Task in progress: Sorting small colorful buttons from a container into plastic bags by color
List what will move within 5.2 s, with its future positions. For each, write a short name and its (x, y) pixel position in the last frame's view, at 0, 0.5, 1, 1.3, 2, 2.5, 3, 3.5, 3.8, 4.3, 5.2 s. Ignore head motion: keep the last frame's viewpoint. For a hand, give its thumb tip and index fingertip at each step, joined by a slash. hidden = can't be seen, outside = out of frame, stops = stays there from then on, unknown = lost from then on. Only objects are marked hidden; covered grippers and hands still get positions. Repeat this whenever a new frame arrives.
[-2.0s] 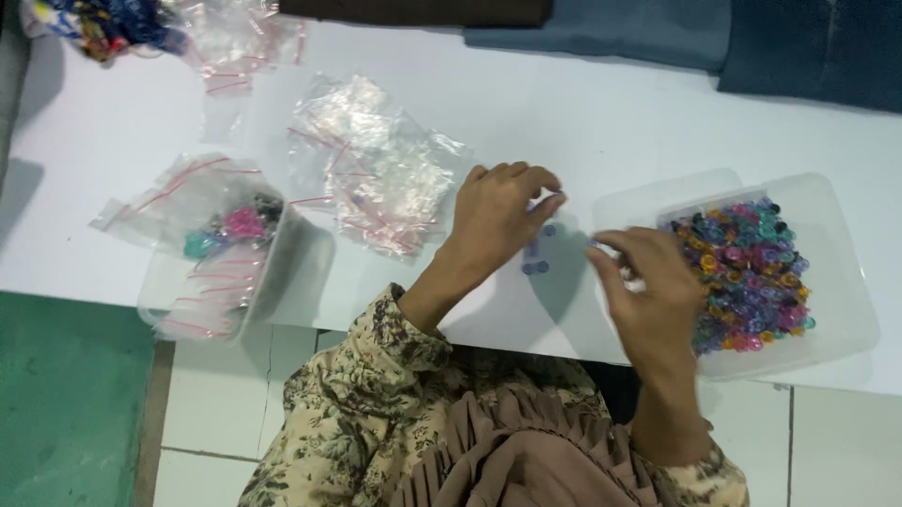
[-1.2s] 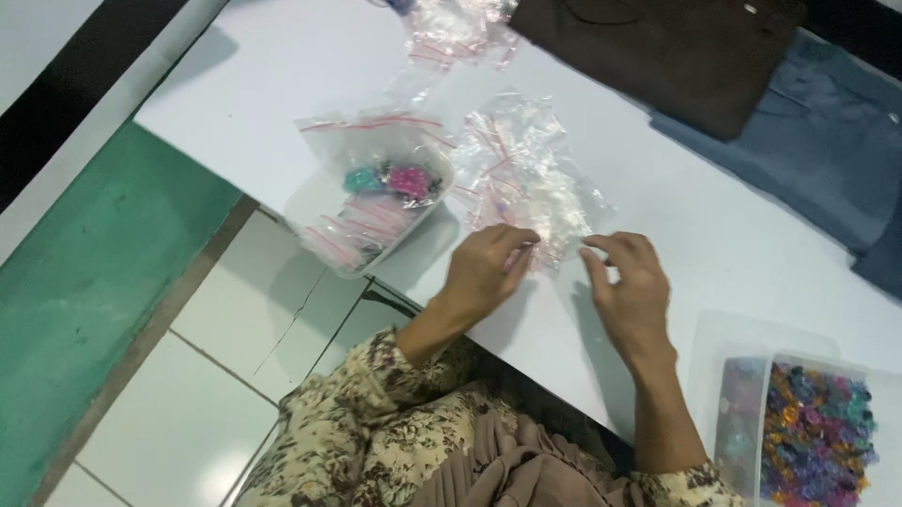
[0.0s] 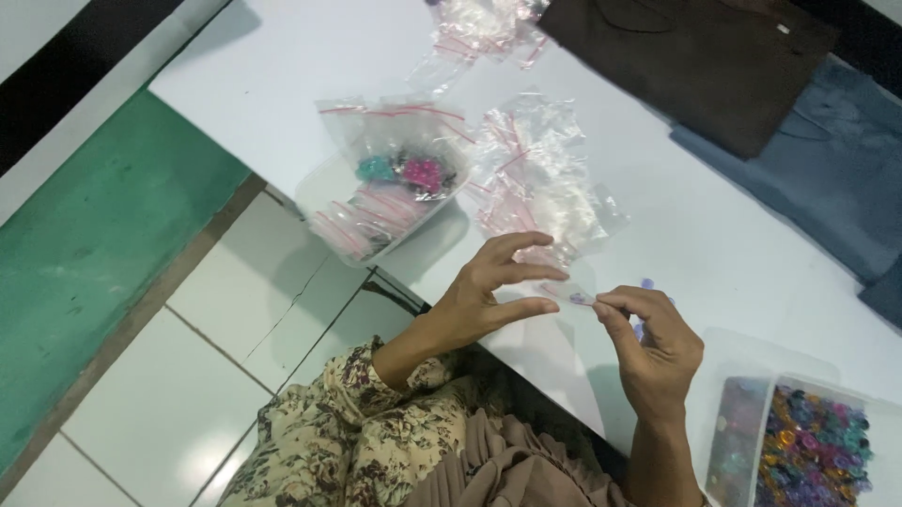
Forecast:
small clear zip bag: (567, 293) (608, 318) (609, 327) (600, 336) (585, 354) (582, 349) (591, 359) (606, 358) (607, 357) (610, 325) (627, 332)
purple button: (579, 299) (579, 299) (579, 299) (579, 299) (579, 299) (579, 299) (579, 299) (579, 299) (579, 299) (650, 335) hidden
purple button: (636, 352) (636, 352) (636, 352) (636, 352) (636, 352) (636, 352) (636, 352) (636, 352) (636, 352) (649, 355) (682, 361)
left hand: (550, 308)/(562, 277) (615, 317)/(599, 311) (609, 322)/(590, 316) (605, 347)/(604, 312) (580, 387)/(619, 352) (581, 379)/(619, 344) (615, 347)/(621, 304) (621, 372)/(606, 321) (618, 378)/(617, 322) (628, 359)/(644, 297) (634, 368)/(660, 313)
right hand: (601, 304)/(603, 301) (627, 327)/(635, 314) (626, 339)/(628, 336) (617, 354)/(621, 345) (615, 379)/(603, 372) (614, 386)/(608, 365) (668, 310)/(666, 299) (621, 368)/(625, 361) (623, 366)/(623, 365) (633, 352)/(639, 342) (684, 353)/(696, 343)

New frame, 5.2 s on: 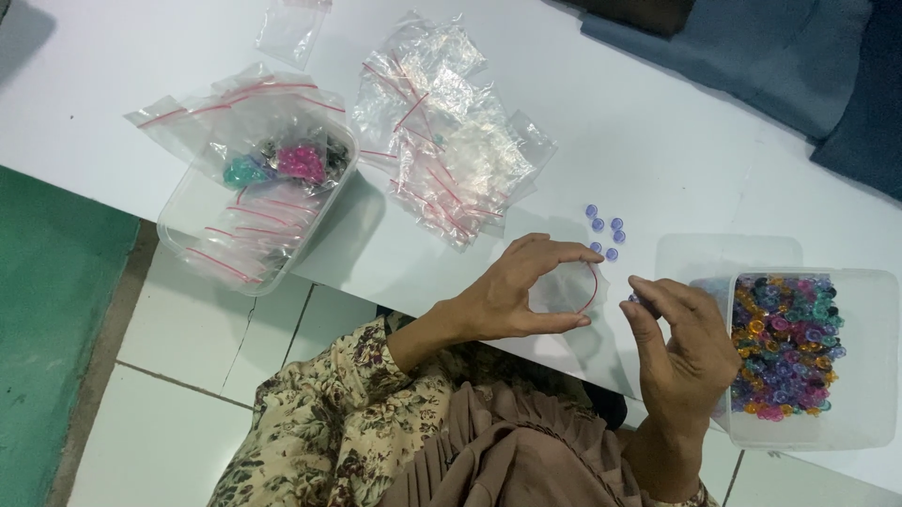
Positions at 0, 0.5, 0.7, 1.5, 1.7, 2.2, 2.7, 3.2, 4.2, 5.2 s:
small clear zip bag: (567, 289) (550, 275) (549, 274) (562, 284) (561, 285) (547, 277) (544, 277) (552, 286) stops
purple button: (617, 224) (617, 224) (617, 224) (617, 224) (617, 224) (617, 224) (617, 224) (617, 224) (617, 244) (608, 304)
purple button: (595, 248) (595, 248) (595, 248) (595, 248) (595, 248) (595, 248) (586, 266) (575, 291) hidden hidden
purple button: (612, 253) (612, 253) (612, 253) (612, 253) (612, 253) (612, 253) (604, 273) (595, 298) hidden hidden
purple button: (588, 260) (588, 260) (591, 266) (602, 302) (606, 301) hidden hidden hidden hidden hidden
left hand: (582, 325)/(596, 259) (574, 307)/(580, 238) (574, 307)/(579, 238) (579, 313)/(591, 255) (578, 314)/(591, 254) (571, 308)/(578, 244) (566, 307)/(570, 242) (567, 313)/(575, 255) (573, 315)/(580, 254) (573, 324)/(581, 260)
right hand: (629, 297)/(640, 284) (597, 271)/(602, 253) (592, 275)/(589, 260) (599, 305)/(603, 289) (599, 304)/(604, 289) (616, 261)/(622, 245) (588, 272)/(583, 261) (587, 302)/(589, 280) (610, 245)/(615, 231) (598, 307)/(605, 283)

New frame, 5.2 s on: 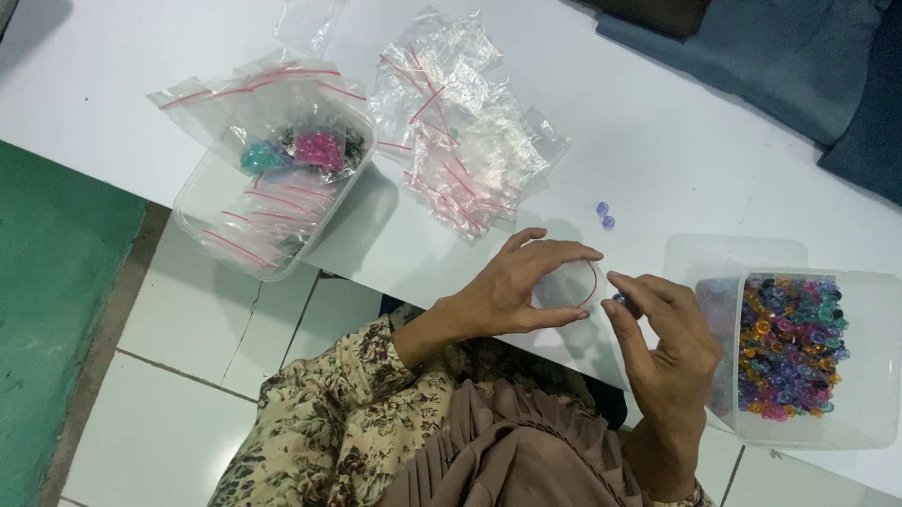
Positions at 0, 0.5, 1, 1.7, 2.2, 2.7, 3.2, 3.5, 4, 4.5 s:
small clear zip bag: (565, 286) (564, 284) (560, 282) (561, 285) (553, 287) (538, 255) (539, 267) (530, 271) (336, 211) (272, 144)
purple button: (602, 208) (602, 208) (609, 250) hidden hidden hidden hidden hidden hidden hidden
purple button: (607, 221) hidden hidden (607, 303) hidden hidden hidden hidden hidden hidden
left hand: (583, 318)/(594, 255) (583, 316)/(591, 253) (580, 313)/(587, 250) (577, 315)/(587, 256) (560, 294)/(574, 242) (547, 265)/(557, 225) (545, 284)/(553, 271) (508, 280)/(516, 270) (292, 203)/(305, 191) (244, 104)/(235, 92)
right hand: (610, 301)/(618, 278) (606, 216)/(615, 189) (608, 255)/(608, 240) (600, 309)/(601, 284) (603, 277)/(604, 257) (548, 280)/(548, 279) (553, 276)/(555, 270) (548, 267)/(544, 272) (335, 219)/(337, 211) (282, 142)/(276, 126)

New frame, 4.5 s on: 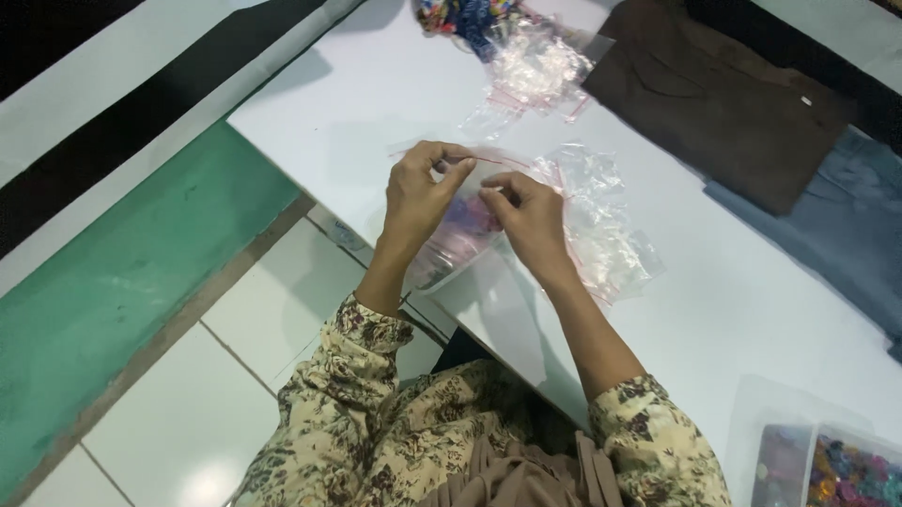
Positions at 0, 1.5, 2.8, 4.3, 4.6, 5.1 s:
left hand: (474, 164)/(470, 155) (822, 456)/(821, 460) (817, 420)/(829, 418) (682, 370)/(686, 363) (742, 384)/(753, 378) (817, 487)/(808, 500)
right hand: (481, 195)/(481, 183) outside/(851, 506) (844, 467)/(849, 458) (708, 377)/(716, 375) (771, 431)/(785, 421) outside

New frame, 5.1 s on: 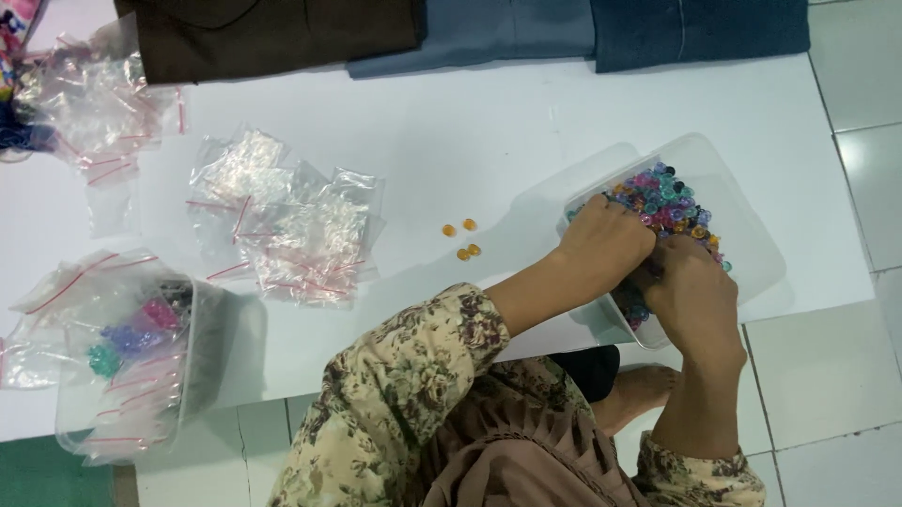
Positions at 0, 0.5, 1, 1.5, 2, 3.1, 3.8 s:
orange button: hidden hidden (599, 269) (483, 276) (486, 248) (486, 248) hidden
left hand: (622, 243)/(624, 258) (615, 234)/(616, 247) (540, 248)/(537, 236) (467, 285)/(462, 278) (574, 272)/(584, 267) (630, 239)/(628, 253) (445, 210)/(445, 197)
right hand: (635, 268)/(647, 270) (636, 272)/(639, 261) (586, 282)/(602, 263) (485, 284)/(486, 269) (644, 280)/(646, 267) (669, 271)/(657, 242) (474, 219)/(470, 200)

